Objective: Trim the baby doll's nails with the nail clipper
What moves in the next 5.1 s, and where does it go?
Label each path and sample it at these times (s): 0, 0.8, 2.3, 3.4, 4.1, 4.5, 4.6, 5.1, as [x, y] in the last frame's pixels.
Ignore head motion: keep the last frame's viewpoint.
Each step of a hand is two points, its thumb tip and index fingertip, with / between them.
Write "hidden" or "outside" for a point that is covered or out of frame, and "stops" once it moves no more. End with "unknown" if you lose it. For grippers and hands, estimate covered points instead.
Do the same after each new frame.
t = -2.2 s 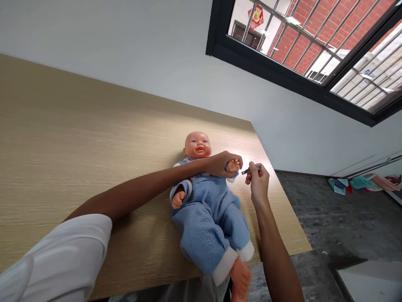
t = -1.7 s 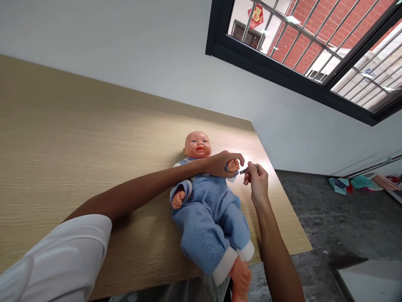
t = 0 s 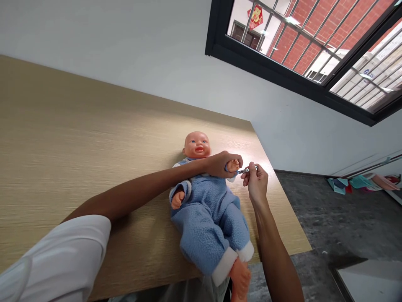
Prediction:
metal nail clipper: [247, 170] [251, 168] [248, 164] [249, 164] [247, 162] stops
left hand: [236, 174]/[240, 169] [237, 176]/[240, 169] [240, 163]/[235, 160] [239, 161]/[237, 161] [236, 156]/[238, 156] stops
right hand: [250, 161]/[247, 171] [255, 162]/[251, 168] [246, 169]/[246, 161] [247, 168]/[249, 161] [243, 167]/[250, 163] stops

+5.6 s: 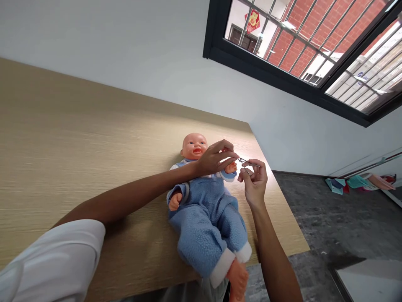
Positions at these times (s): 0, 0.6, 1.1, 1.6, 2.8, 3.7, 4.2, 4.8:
metal nail clipper: [246, 163] [245, 163] [245, 163] [248, 164] [245, 163] [246, 163] [250, 165] [247, 171]
left hand: [236, 159]/[238, 158] [237, 160]/[238, 158] [236, 161]/[239, 158] [235, 161]/[241, 158] [236, 161]/[237, 159] [236, 160]/[236, 159] [237, 169]/[238, 166] [237, 173]/[238, 169]
right hand: [241, 168]/[249, 164] [241, 168]/[249, 164] [240, 168]/[248, 163] [242, 167]/[249, 162] [241, 168]/[248, 164] [241, 168]/[248, 163] [249, 166]/[252, 164] [239, 174]/[246, 168]

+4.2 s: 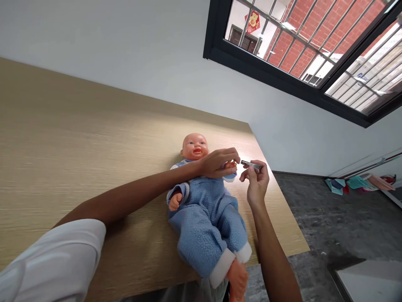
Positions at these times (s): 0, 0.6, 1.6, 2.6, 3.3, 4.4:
metal nail clipper: [250, 165] [247, 171] [237, 173] [237, 173] [235, 178] [241, 170]
left hand: [237, 170]/[238, 166] [237, 173]/[238, 169] [236, 174]/[226, 174] stops
right hand: [249, 166]/[251, 164] [239, 174]/[246, 169] [233, 177]/[237, 172] [232, 177]/[236, 171] [232, 178]/[227, 171] [234, 175]/[241, 168]

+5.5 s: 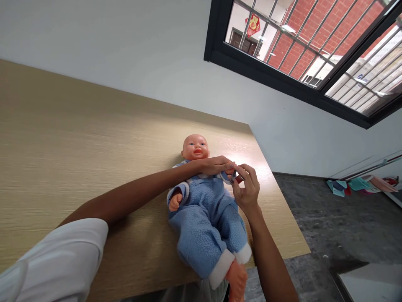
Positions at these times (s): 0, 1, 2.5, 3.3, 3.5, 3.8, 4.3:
left hand: [239, 166]/[227, 175] [239, 166]/[228, 176] [238, 183]/[234, 184] [237, 183]/[231, 183] stops
right hand: [235, 178]/[233, 167] [233, 178]/[233, 168] [234, 177]/[238, 173] [231, 178]/[234, 176] [231, 178]/[234, 175] stops

